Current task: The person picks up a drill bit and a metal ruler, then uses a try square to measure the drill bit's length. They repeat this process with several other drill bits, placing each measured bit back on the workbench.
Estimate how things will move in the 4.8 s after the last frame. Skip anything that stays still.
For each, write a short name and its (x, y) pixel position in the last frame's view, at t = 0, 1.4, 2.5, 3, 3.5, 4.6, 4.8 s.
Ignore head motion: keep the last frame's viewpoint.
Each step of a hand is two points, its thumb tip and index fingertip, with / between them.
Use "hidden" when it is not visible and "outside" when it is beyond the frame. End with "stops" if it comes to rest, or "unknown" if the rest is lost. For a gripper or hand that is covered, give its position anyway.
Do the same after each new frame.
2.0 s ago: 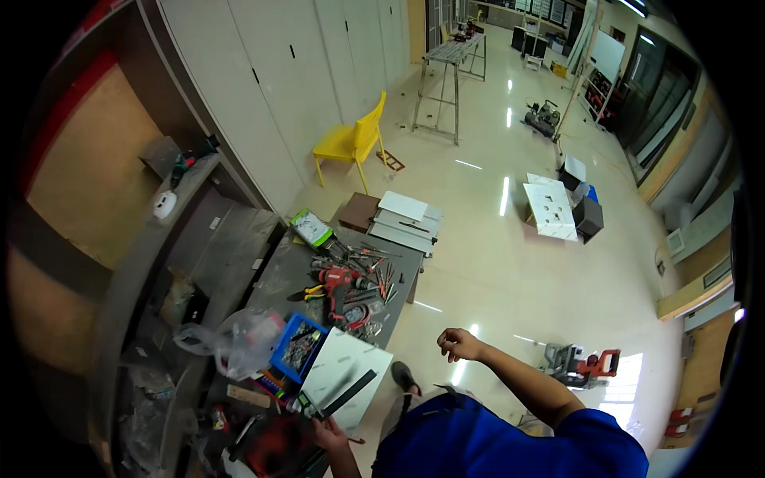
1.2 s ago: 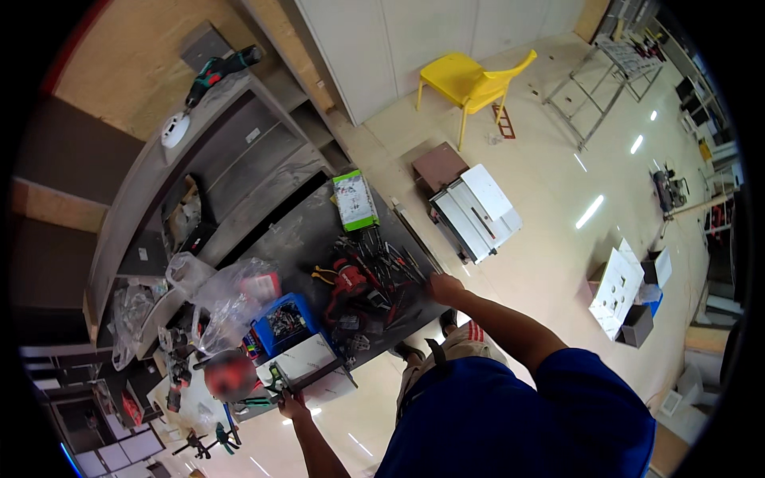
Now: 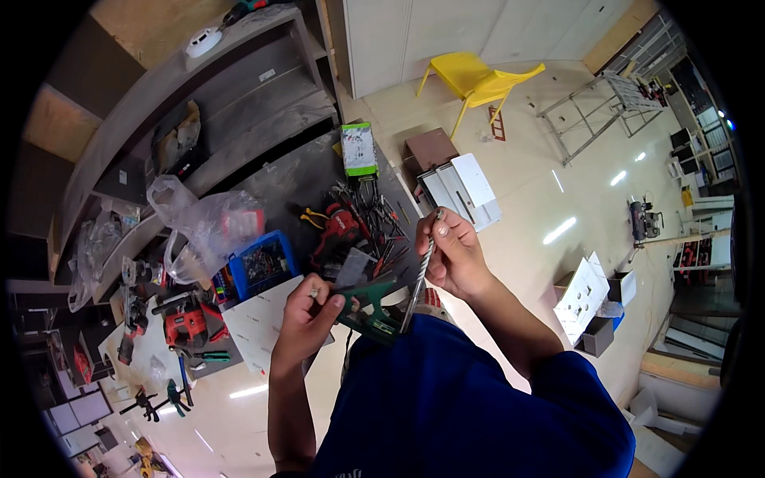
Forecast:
green combination square with steel ruler: (365, 313) (268, 317) stops
long silver masonry drill bit: (422, 272) (473, 245) (373, 303) (333, 317) (323, 315) (220, 372) (213, 387)
slim steel twist drill bit: hidden hidden hidden hidden hidden (281, 382) (267, 402)
left hand: (340, 297)/(322, 304) (244, 304)/(248, 315) (297, 317)/(296, 319) (338, 328)/(334, 335) (334, 326)/(333, 336) (254, 387)/(239, 401) (246, 401)/(230, 412)
right hand: (442, 220)/(431, 232) (475, 213)/(466, 221) (370, 298)/(361, 305) (394, 245)/(397, 240) (396, 235)/(402, 234) (332, 369)/(326, 364) (323, 389)/(320, 381)

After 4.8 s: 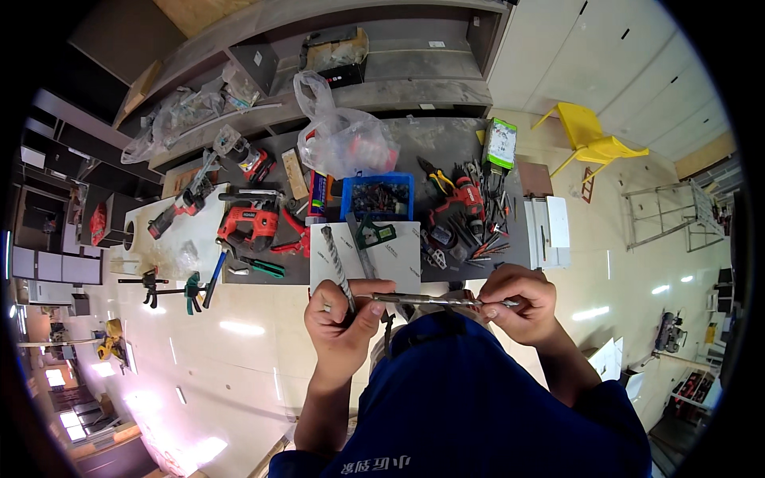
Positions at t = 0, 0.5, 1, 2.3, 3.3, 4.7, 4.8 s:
long silver masonry drill bit: (339, 270) (374, 267) (387, 283) (421, 280) (407, 281) (350, 250) (337, 254)
slim steel twist drill bit: (440, 300) (425, 293) (515, 260) (509, 249) stops
red cordless drill: (465, 197) (465, 197) (465, 197) (460, 162) (452, 159) stops
left hand: (379, 301)/(343, 310) (397, 288)/(375, 295) (390, 297)/(379, 305) (430, 288)/(425, 298) (416, 291)/(411, 302) (394, 288)/(354, 296) (383, 294)/(341, 302)
right hand: (484, 310)/(488, 300) (445, 307)/(439, 306) (512, 268)/(509, 273) (458, 166)/(463, 172) (453, 204)/(456, 202) (502, 255)/(487, 239) (493, 264)/(480, 249)

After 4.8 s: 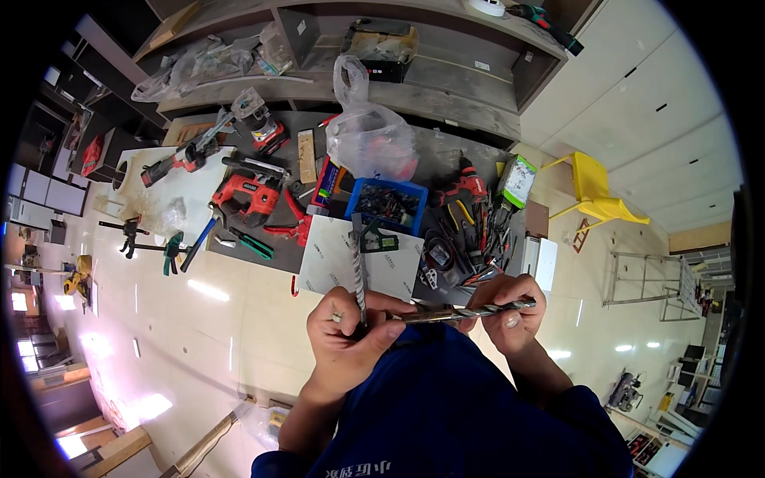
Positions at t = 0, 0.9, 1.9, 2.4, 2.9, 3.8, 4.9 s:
long silver masonry drill bit: (359, 272) (301, 260) (342, 270) (342, 278) (363, 309) (394, 330) (406, 314)
thick steel twist drill bit: (464, 312) (380, 359) (401, 352) (404, 357) (396, 362) (406, 319) (417, 337)
left hand: (398, 324)/(351, 322) (352, 324)/(298, 322) (386, 343)/(331, 337) (387, 347)/(335, 345) (363, 328)/(348, 332) (403, 333)/(395, 337) (407, 315)/(408, 320)
right hand: (509, 317)/(498, 299) (418, 404)/(404, 382) (427, 398)/(410, 371) (432, 400)/(411, 376) (422, 359)/(409, 357) (407, 313)/(399, 300) (454, 271)/(454, 261)

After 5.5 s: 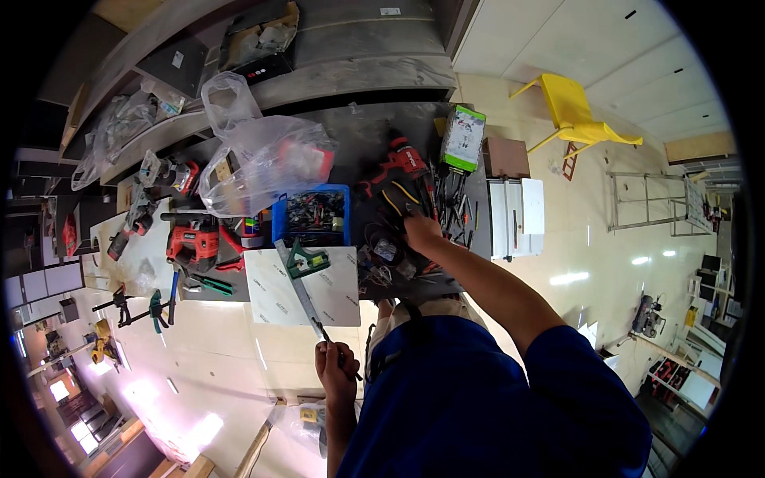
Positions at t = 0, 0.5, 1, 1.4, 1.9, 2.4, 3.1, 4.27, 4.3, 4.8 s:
long silver masonry drill bit: (325, 339) (319, 339) (314, 345) (310, 328) (291, 335) (281, 348) (278, 354) (296, 404) stops
thick steel twist drill bit: (344, 362) (337, 362) (333, 366) (314, 341) (298, 356) (290, 363) (291, 371) (301, 420) stops
red-tipped boring bit: hidden hidden hidden (396, 250) (378, 354) (379, 356) (378, 372) (397, 428) stops
left hand: (331, 343)/(330, 348) (321, 344)/(322, 349) (320, 348)/(319, 354) (325, 327)/(314, 336) (336, 362)/(300, 359) (331, 367)/(296, 367) (331, 370)/(297, 372) (352, 430)/(308, 402) stops
right hand: (408, 238)/(411, 228) (406, 230)/(411, 222) (408, 242)/(414, 234) (410, 255)/(411, 247) (409, 346)/(410, 342) (410, 354)/(417, 321) (411, 383)/(412, 366) (446, 426)/(443, 431) (443, 425)/(440, 426) (434, 424)/(440, 419)

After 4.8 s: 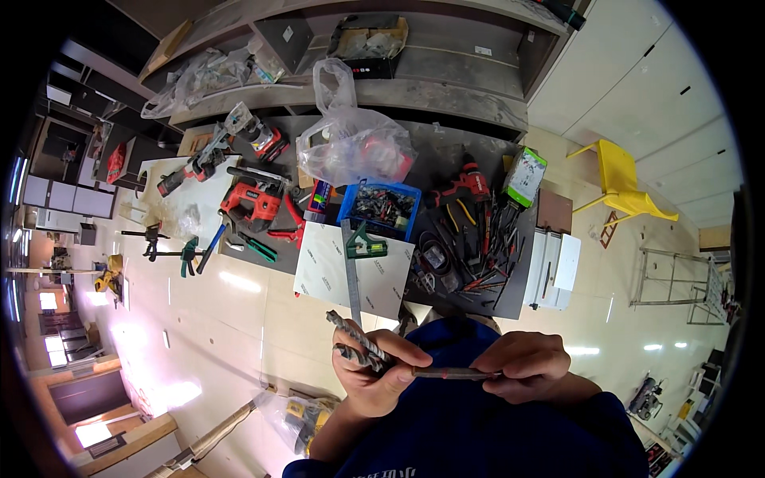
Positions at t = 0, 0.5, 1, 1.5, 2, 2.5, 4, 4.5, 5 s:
green combination square with steel ruler: (356, 257) (356, 257) (356, 257) (356, 257) (356, 257) (359, 253) (431, 249) (443, 250) (451, 256)
long silver masonry drill bit: (359, 338) (365, 327) (360, 331) (374, 321) (351, 327) (273, 338) (201, 162) (211, 159) (213, 162)
thick steel twist drill bit: (357, 356) (367, 346) (362, 349) (376, 336) (353, 342) (284, 351) (196, 153) (202, 152) (204, 155)
red-tipped boring bit: (454, 374) (449, 365) (454, 373) (447, 349) (400, 339) (309, 332) (315, 207) (329, 192) (336, 197)
left hand: (407, 371)/(369, 342) (404, 366)/(376, 332) (407, 372)/(370, 339) (409, 349)/(374, 340) (375, 343)/(345, 345) (299, 344)/(280, 353) (270, 208)/(203, 219) (283, 198)/(214, 213) (287, 204)/(216, 219)
right hand: (481, 386)/(499, 367) (481, 365)/(516, 352) (481, 380)/(542, 367) (470, 359)/(497, 343) (416, 344)/(420, 326) (361, 258)/(375, 221) (453, 258)/(510, 230) (465, 265)/(530, 228) (469, 271)/(535, 233)

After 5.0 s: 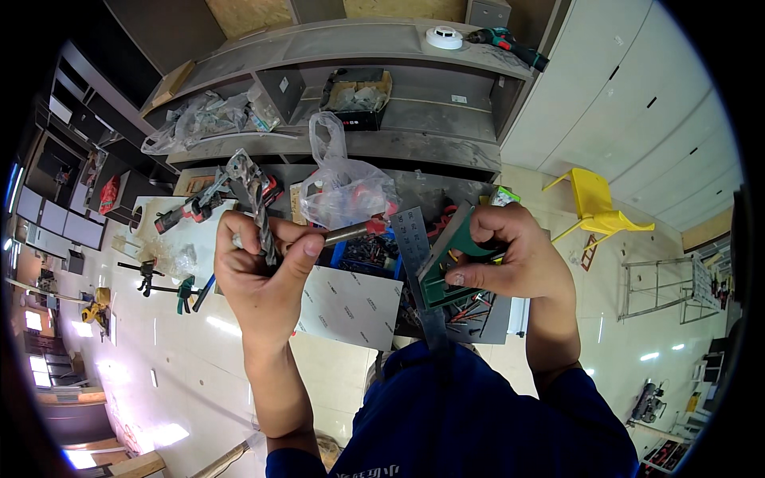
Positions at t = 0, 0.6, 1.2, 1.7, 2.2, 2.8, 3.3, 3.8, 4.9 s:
green combination square with steel ruler: (436, 270) (437, 275) (462, 268) (492, 264) (500, 274) (494, 274) (493, 272) hidden (493, 275)
long silver masonry drill bit: (257, 201) (258, 206) (298, 261) (369, 332) (396, 345) stops
thick steel twist drill bit: (250, 195) (251, 200) (295, 269) (368, 342) (397, 353) stops
red-tipped boring bit: (351, 232) (353, 237) (370, 285) (404, 360) (422, 383) (425, 377) (425, 378) stops
left hand: (315, 237)/(256, 246) (318, 242)/(259, 252) (343, 290)/(297, 293) (388, 359)/(357, 349) (406, 376)/(376, 360) (408, 373)/(378, 356) (408, 377)/(379, 355) (407, 379)/(378, 358) (408, 382)/(378, 361)
right hand: (451, 285)/(499, 251) (455, 282)/(482, 260) (490, 268)/(476, 253) (526, 246)/(510, 227) (537, 256)/(524, 239) (531, 254)/(518, 238) (529, 253)/(517, 238) unknown

